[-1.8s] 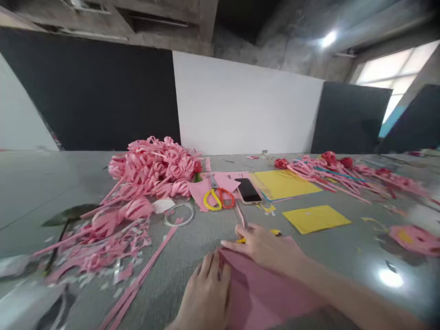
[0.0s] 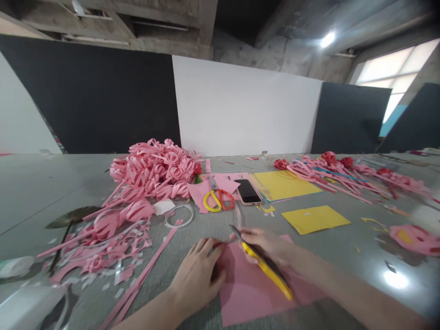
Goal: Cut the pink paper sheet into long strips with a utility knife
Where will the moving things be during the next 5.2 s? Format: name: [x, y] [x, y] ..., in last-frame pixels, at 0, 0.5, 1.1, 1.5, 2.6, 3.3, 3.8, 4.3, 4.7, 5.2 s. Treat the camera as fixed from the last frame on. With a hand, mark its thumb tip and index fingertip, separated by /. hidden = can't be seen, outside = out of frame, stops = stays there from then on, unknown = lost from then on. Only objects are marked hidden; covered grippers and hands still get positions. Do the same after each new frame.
pink paper sheet: [256, 282] [255, 284] [199, 242] [113, 229] [206, 252] hidden hidden hidden hidden hidden
yellow and black utility knife: [265, 264] [269, 261] [311, 214] [317, 210] [290, 223] [285, 243] stops
left hand: [221, 269]/[230, 251] [212, 256]/[220, 257] [166, 198]/[154, 206] [226, 230]/[242, 225] [260, 316]/[262, 265] unknown
right hand: [242, 233]/[235, 238] [247, 232]/[239, 238] [290, 184]/[277, 187] [297, 178]/[283, 182] [267, 203]/[259, 206] [262, 254]/[265, 253] [265, 257]/[268, 256] [265, 257]/[271, 257] stops

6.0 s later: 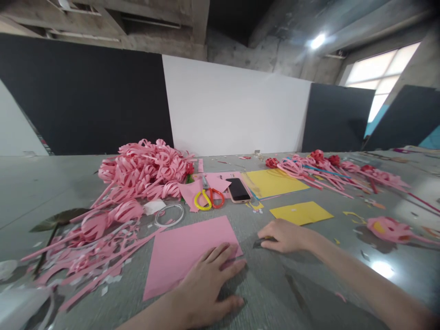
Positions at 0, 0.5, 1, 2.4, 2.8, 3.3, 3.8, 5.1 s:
pink paper sheet: [191, 252] [198, 247] [197, 248] [200, 247] [197, 249] [222, 248] [224, 247] [218, 254]
yellow and black utility knife: [280, 237] [291, 243] [261, 242] [271, 243] [268, 237] stops
long pink paper strip: hidden [173, 279] [173, 279] [199, 275] [133, 289] [139, 264] [145, 269] [145, 269]
bunch of long pink paper strips: [115, 263] [115, 263] [115, 263] [115, 263] [115, 263] [115, 263] [115, 263] [126, 278]
left hand: [243, 307]/[247, 263] [235, 292]/[246, 252] [234, 261]/[233, 238] [218, 272]/[227, 276] [177, 245]/[185, 246] [162, 243]/[162, 244] [145, 232]/[144, 234] [157, 242]/[157, 234]
right hand: [265, 244]/[271, 247] [261, 233]/[268, 238] [253, 215]/[251, 218] [257, 223]/[258, 223] [219, 275]/[204, 256] [237, 285]/[230, 265] [235, 283]/[233, 261] [235, 275]/[232, 260]

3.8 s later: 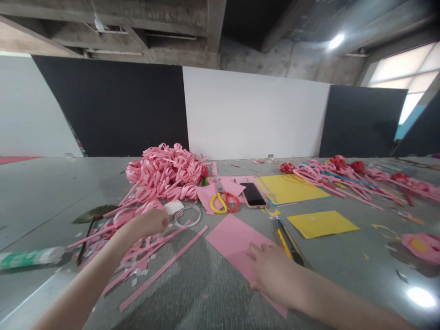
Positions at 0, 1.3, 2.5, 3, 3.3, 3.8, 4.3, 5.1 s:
pink paper sheet: [243, 250] [239, 256] [239, 256] [239, 256] [239, 256] [239, 256] [236, 247] [235, 239]
long pink paper strip: [167, 265] [167, 265] [163, 275] [154, 272] [156, 270] stops
bunch of long pink paper strips: [144, 259] [151, 271] [158, 278] [148, 273] [147, 273] [148, 268] stops
left hand: [167, 230]/[167, 231] [177, 240]/[177, 232] [189, 235]/[188, 227] unknown
right hand: [254, 288]/[251, 265] [253, 279]/[250, 264] [192, 220]/[191, 222] [193, 222]/[191, 223] [194, 221]/[193, 223] [197, 221]/[196, 218] [238, 294]/[231, 264] [247, 266]/[235, 255]

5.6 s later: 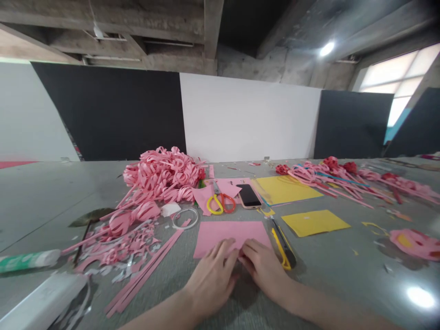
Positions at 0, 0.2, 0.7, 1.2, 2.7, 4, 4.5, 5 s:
pink paper sheet: [231, 238] [236, 234] [229, 242] [228, 242] [231, 247] stops
left hand: [235, 274]/[241, 256] outside/[253, 285] [199, 259]/[211, 250] [212, 262]/[219, 266] [212, 263]/[210, 270] [208, 263]/[209, 264] [192, 271]/[197, 265] [187, 282]/[195, 263]
right hand: [244, 256]/[240, 259] [247, 249]/[243, 254] [242, 260]/[238, 265] [242, 260]/[239, 264] [244, 263]/[248, 268] [245, 265]/[251, 263] stops

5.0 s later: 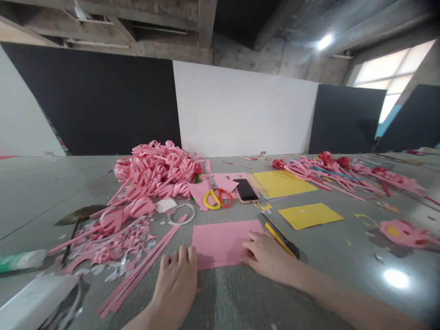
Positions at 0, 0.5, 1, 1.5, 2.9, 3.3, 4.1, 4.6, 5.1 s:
left hand: [184, 277]/[192, 259] [228, 304]/[230, 257] [229, 306]/[230, 259] [234, 318]/[231, 259] unknown
right hand: [243, 259]/[248, 257] [241, 255]/[247, 255] [243, 252]/[246, 255] [230, 294]/[223, 258] [261, 289]/[251, 255] [270, 283]/[264, 252] [256, 259]/[258, 261] [258, 258]/[261, 259] [262, 253]/[263, 259]

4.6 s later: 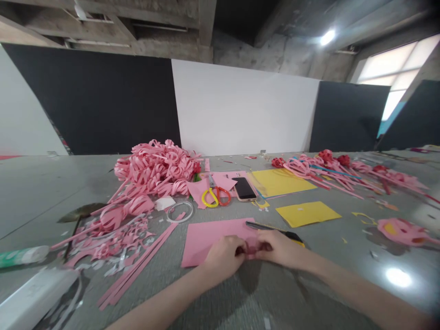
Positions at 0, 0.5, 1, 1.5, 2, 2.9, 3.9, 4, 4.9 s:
yellow and black utility knife: [283, 235] [283, 235] [283, 235] [283, 235] [283, 235] [277, 229] [295, 235] stops
left hand: [241, 253]/[248, 257] [239, 254]/[248, 257] [239, 253]/[247, 256] [248, 253]/[247, 251] [246, 251]/[243, 248] [246, 252]/[242, 248] [245, 252]/[242, 246] [245, 252]/[240, 245] [212, 258]/[203, 249]
right hand: [253, 255]/[256, 256] [258, 250]/[259, 257] [257, 251]/[258, 255] [259, 253]/[259, 254] [257, 253]/[259, 254] [276, 252]/[275, 251] [259, 262]/[253, 261] stops

